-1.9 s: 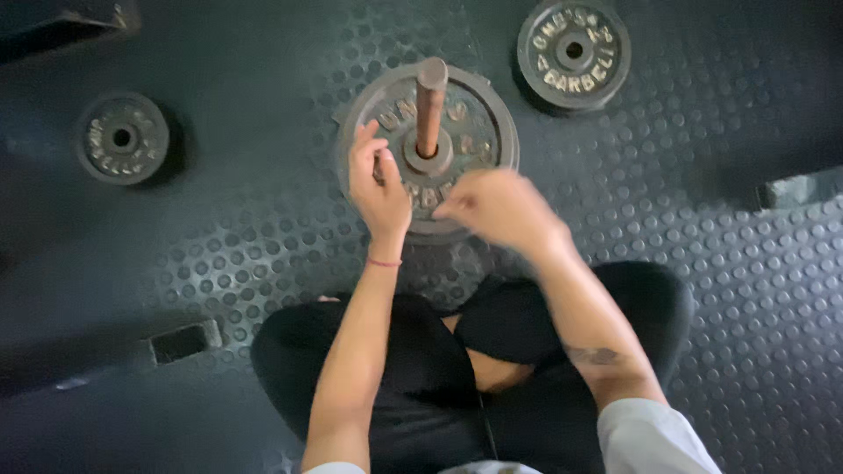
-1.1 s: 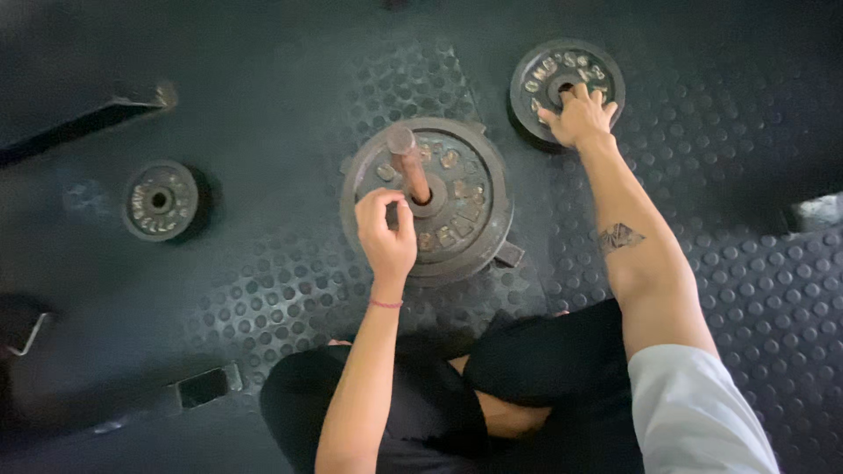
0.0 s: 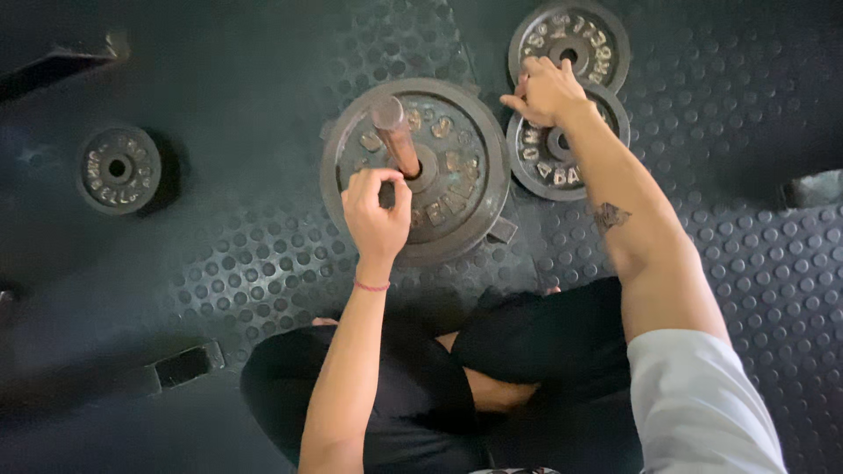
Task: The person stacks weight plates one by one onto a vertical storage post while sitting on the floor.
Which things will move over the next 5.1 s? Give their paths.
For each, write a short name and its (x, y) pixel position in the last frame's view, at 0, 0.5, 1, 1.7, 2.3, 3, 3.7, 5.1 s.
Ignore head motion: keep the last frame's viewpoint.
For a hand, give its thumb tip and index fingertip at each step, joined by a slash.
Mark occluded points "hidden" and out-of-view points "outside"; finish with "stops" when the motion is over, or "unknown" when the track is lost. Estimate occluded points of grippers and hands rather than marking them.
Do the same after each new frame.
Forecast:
4 kg iron weight plate: (568, 141) (581, 146) (635, 187) (561, 269) (442, 362) (412, 246) (414, 188) (402, 137)
left hand: (398, 181)/(400, 184) (393, 183)/(395, 185) (422, 206)/(428, 211) (469, 311)/(478, 305) (429, 363)/(417, 332) (395, 242)/(372, 233) (343, 211)/(349, 198) (331, 199)/(325, 177)
right hand: (503, 103)/(524, 104) (513, 112)/(539, 90) (637, 169)/(634, 168) (595, 261)/(595, 262) (485, 358)/(488, 339) (481, 227)/(467, 206) (492, 156)/(486, 125) (510, 127)/(506, 135)

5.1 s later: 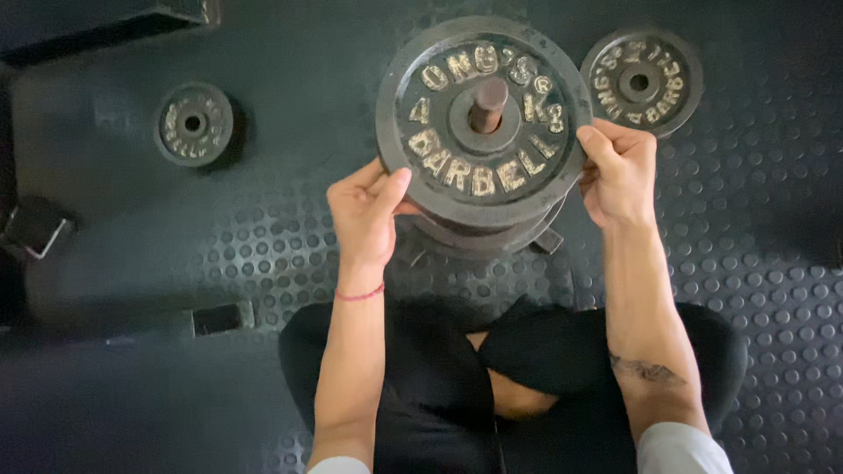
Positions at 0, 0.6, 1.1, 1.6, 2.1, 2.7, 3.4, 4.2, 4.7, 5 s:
4 kg iron weight plate: (485, 118) (479, 144) (478, 147) (476, 152) stops
4 kg iron weight plate: (640, 83) (640, 83) (640, 83) (640, 83) (640, 83) (640, 83) (640, 83) (639, 83) (631, 148) (632, 160)
left hand: (407, 168)/(401, 147) (410, 184)/(415, 179) (411, 186)/(417, 183) (412, 186)/(415, 190) (410, 184)/(414, 188) (414, 190)/(412, 203) (449, 198)/(436, 216) (466, 182)/(449, 213) stops
right hand: (584, 128)/(578, 136) (558, 151)/(552, 153) (552, 156)/(547, 162) (542, 157)/(545, 184) (533, 187)/(551, 209) (470, 236)/(476, 218) (466, 237)/(475, 221) (609, 100)/(638, 87) (625, 157)/(640, 166) (646, 156)/(653, 101)

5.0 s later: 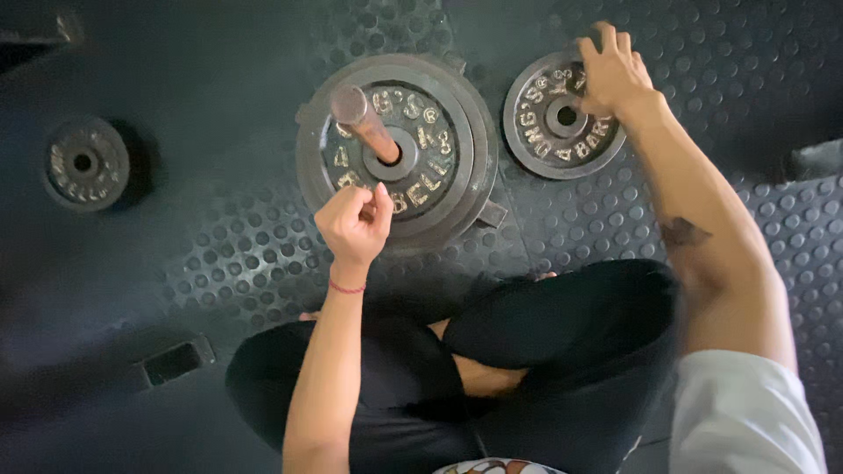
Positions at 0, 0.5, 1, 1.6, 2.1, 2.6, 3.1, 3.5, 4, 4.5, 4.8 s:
4 kg iron weight plate: (566, 116) (569, 120) (606, 133) (607, 207) (501, 278) (419, 310) (391, 223) (384, 177) (402, 154) (360, 118) (375, 104)
left hand: (380, 188)/(369, 221) (380, 189)/(371, 221) (382, 193)/(372, 223) (440, 288)/(422, 288) (468, 301)/(463, 248) (377, 327)/(369, 305) (356, 231)/(335, 211) (301, 212)/(274, 171) (335, 213)/(325, 193) (227, 209)/(252, 175) (244, 204)/(268, 178)
right hand: (579, 110)/(575, 50) (571, 109)/(543, 57) (612, 127)/(622, 62) (627, 229)/(634, 217) (540, 288)/(545, 275) (477, 327)/(472, 302) (445, 237)/(429, 212) (437, 161)/(449, 126) (478, 182)/(478, 160) (474, 165)/(463, 134) (495, 141)/(478, 111)

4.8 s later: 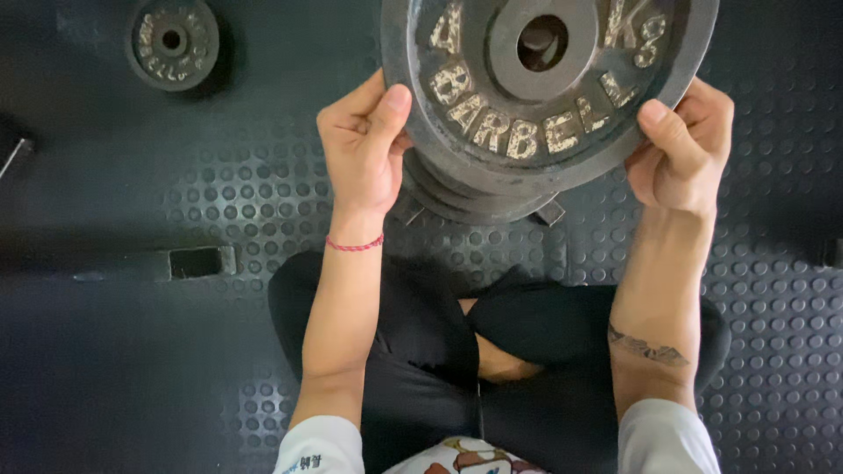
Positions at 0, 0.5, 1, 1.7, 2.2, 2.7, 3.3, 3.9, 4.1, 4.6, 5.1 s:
4 kg iron weight plate: (543, 42) (537, 34) (499, 102) (496, 111) stops
small 3 kg iron weight plate: (171, 41) (171, 41) (171, 41) (171, 41) (171, 41) (171, 41) (171, 41) (173, 46) (181, 60) (273, 196) (278, 204)
left hand: (401, 93)/(420, 80) (406, 87)/(424, 88) (414, 128)/(419, 130) (418, 132)/(420, 139) (424, 127)/(429, 136) (392, 130)/(390, 173) (232, 86)/(187, 45) (242, 56)/(171, 26) (252, 68)/(180, 49) (311, 202)/(282, 199) (289, 200)/(279, 202)
right hand: (648, 108)/(629, 81) (645, 90)/(619, 60) (568, 127)/(563, 132) (539, 171)/(554, 177) (472, 202)/(477, 178) (470, 203)/(480, 186) (474, 202)/(474, 177) (471, 209)/(465, 181) (476, 212)/(466, 179) (479, 208)/(475, 182) (472, 205)/(471, 182)

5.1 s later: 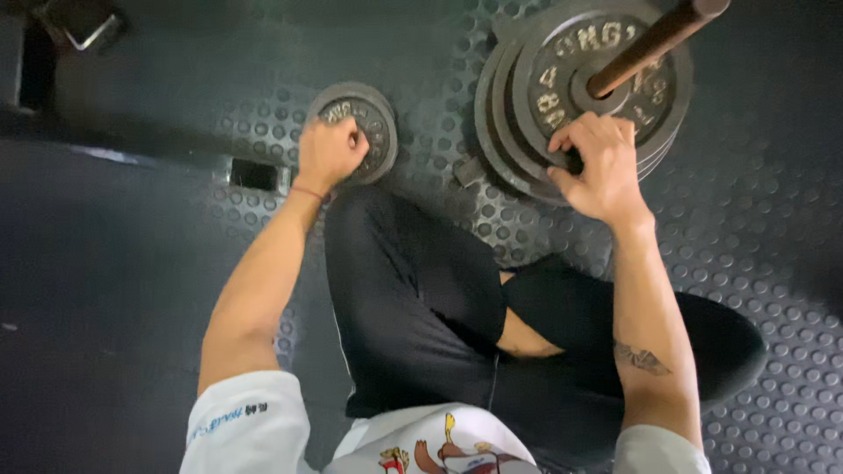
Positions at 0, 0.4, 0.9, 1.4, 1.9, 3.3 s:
small 3 kg iron weight plate: (350, 134) (347, 132) (360, 145) (436, 143) (741, 70) (618, 67)
left hand: (360, 134)/(349, 134) (352, 132)/(331, 83) (358, 149)/(350, 93) (418, 138)/(384, 85) (642, 63)/outside (537, 69)/(531, 58)
right hand: (548, 175)/(557, 151) (553, 173)/(554, 150) (549, 169)/(568, 171) (511, 215)/(538, 179) (742, 135)/(805, 91) (657, 75)/(687, 34)

